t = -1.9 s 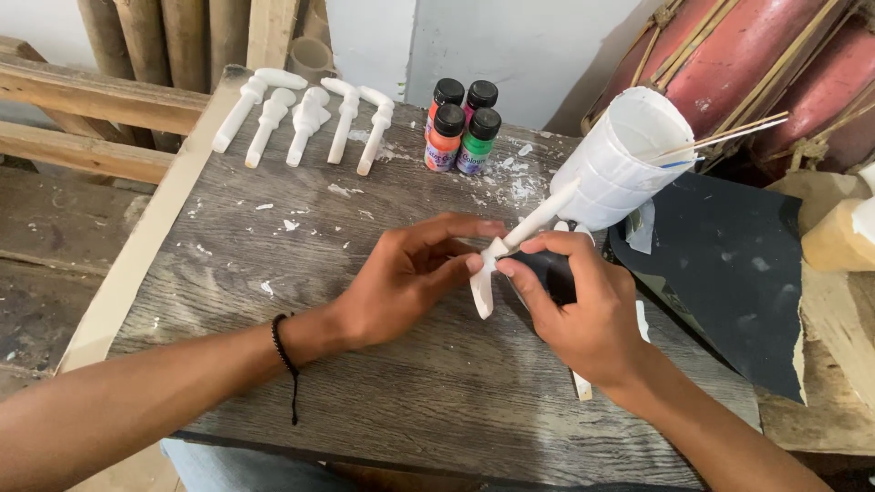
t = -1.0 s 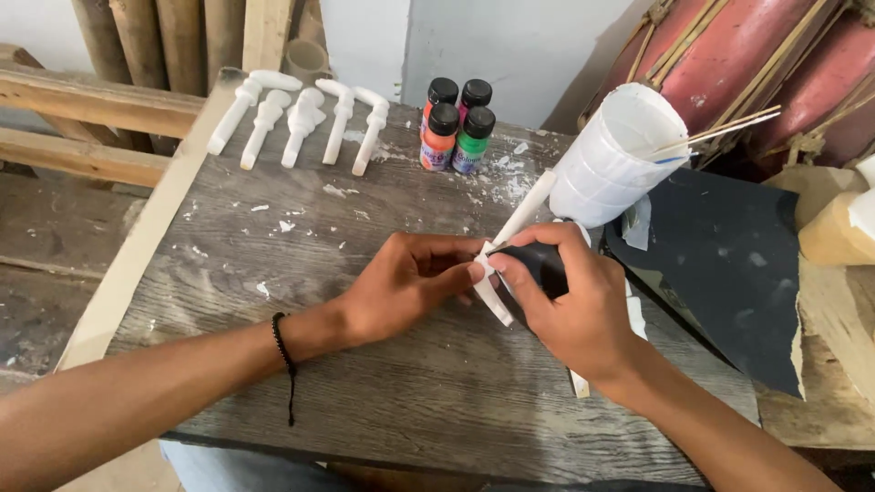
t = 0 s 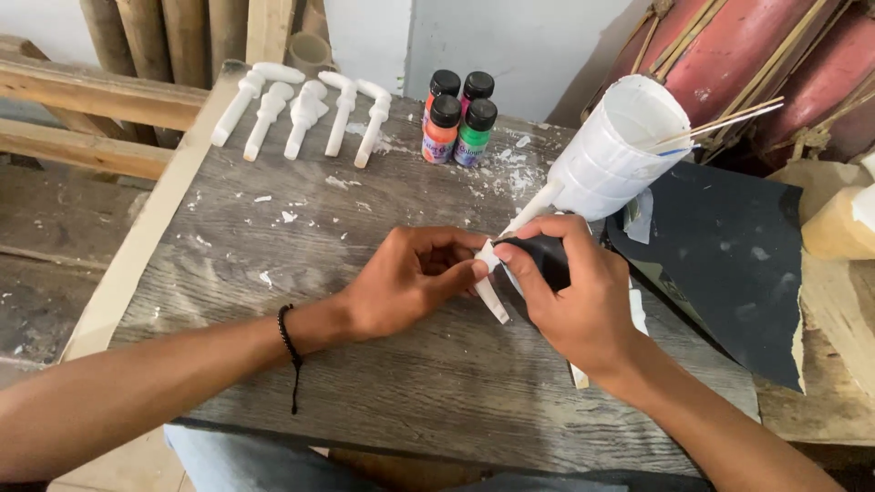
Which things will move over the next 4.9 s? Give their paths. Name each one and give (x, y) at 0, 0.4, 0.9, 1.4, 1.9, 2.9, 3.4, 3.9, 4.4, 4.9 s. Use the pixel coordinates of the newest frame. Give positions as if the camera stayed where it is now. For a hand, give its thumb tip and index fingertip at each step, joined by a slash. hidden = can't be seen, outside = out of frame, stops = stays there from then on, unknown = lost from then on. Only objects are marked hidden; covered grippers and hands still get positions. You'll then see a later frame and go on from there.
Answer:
small folded black sandpaper: (545, 258) (537, 259) (543, 263) (540, 268) (535, 273) (538, 263) stops
left hand: (483, 269)/(496, 247) (477, 266)/(490, 248) (479, 270)/(495, 251) (482, 275)/(491, 260) (493, 290)/(487, 264) (486, 268)/(490, 242) (488, 274)/(495, 253) (483, 264)/(491, 244) (483, 267)/(491, 247) (487, 271)/(501, 251)
right hand: (501, 243)/(527, 233) (494, 253)/(515, 240) (500, 250)/(521, 240) (500, 258)/(518, 245) (495, 259)/(511, 251) (496, 251)/(518, 242) (498, 254)/(516, 246) (490, 252)/(510, 245) (500, 246)/(523, 239) (500, 246)/(521, 239)

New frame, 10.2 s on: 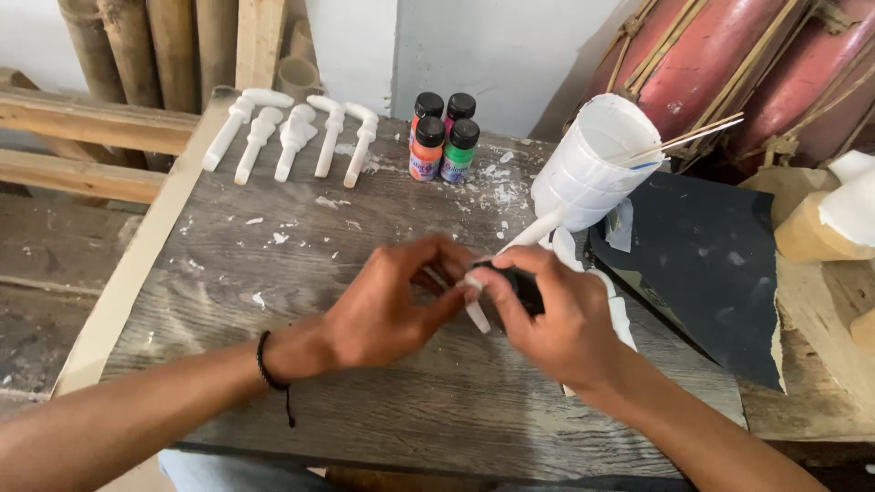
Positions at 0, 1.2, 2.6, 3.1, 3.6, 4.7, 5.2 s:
white bent carved figurine piece: (498, 254) (482, 255) (480, 251) (477, 249) (482, 249) (495, 254) (485, 259)

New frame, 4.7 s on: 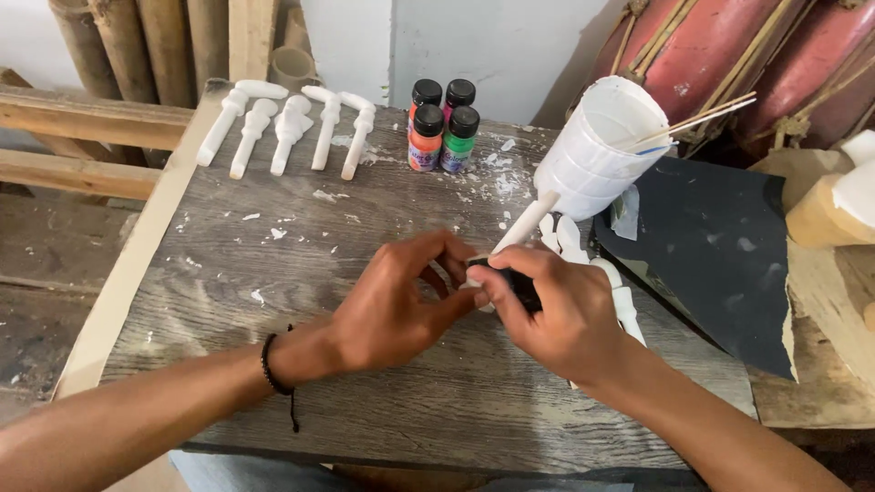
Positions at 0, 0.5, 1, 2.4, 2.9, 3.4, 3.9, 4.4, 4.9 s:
small folded black sandpaper: (520, 286) (527, 289) (523, 290) (523, 287) (519, 288) (523, 283) (522, 289) (533, 285) (551, 279)
left hand: (486, 301)/(478, 267) (482, 298)/(473, 262) (481, 307)/(476, 270) (481, 298)/(472, 265) (475, 295)/(465, 260) (481, 294)/(475, 256) (481, 302)/(476, 269) (479, 292)/(472, 259) (468, 269)/(482, 240)
right hand: (478, 272)/(495, 260) (488, 275)/(501, 263) (485, 279)/(497, 268) (485, 274)/(500, 263) (484, 274)/(497, 264) (484, 271)/(500, 259) (483, 274)/(497, 264) (495, 273)/(510, 259) (511, 259)/(529, 251)

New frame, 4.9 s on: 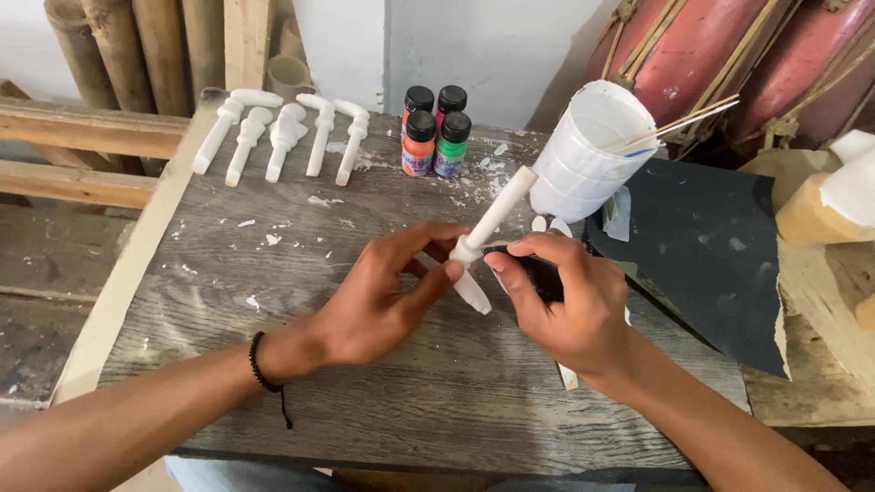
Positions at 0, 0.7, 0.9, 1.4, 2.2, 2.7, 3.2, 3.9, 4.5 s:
small folded black sandpaper: (540, 276) (531, 271) (531, 288) (516, 277) (516, 268) (514, 270) (509, 274) (514, 269) (517, 263)
left hand: (458, 268)/(472, 239) (453, 258)/(482, 244) (452, 252)/(480, 239) (463, 273)/(493, 251) (459, 267)/(486, 245) (455, 265)/(483, 245) (460, 271)/(490, 253) (458, 268)/(485, 252) (458, 279)/(479, 237)
right hand: (501, 257)/(518, 248) (492, 255)/(510, 246) (488, 272)/(499, 265) (481, 263)/(494, 254) (478, 270)/(492, 250) (475, 268)/(493, 248) (477, 272)/(489, 256) (478, 266)/(495, 250) (485, 258)/(501, 244)

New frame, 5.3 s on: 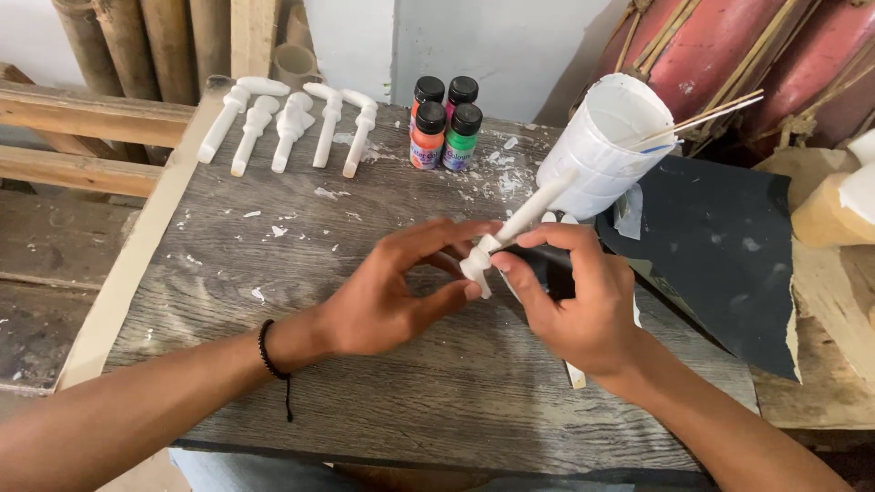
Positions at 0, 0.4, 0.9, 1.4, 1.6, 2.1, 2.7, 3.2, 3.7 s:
small folded black sandpaper: (548, 269) (545, 282) (527, 287) (542, 273) (517, 285) (513, 287) (523, 286) (535, 291) (523, 297)
left hand: (478, 289)/(496, 218) (478, 289)/(500, 237) (469, 286)/(485, 248) (475, 290)/(479, 255) (472, 289)/(472, 259) (469, 287)/(468, 258) (482, 306)/(480, 249) (489, 304)/(487, 240) (484, 314)/(488, 254)
right hand: (507, 258)/(529, 243) (504, 272)/(522, 258) (492, 284)/(507, 271) (504, 266)/(520, 247) (484, 281)/(493, 269) (475, 279)/(486, 265) (483, 279)/(501, 265) (497, 274)/(511, 265) (486, 294)/(502, 274)

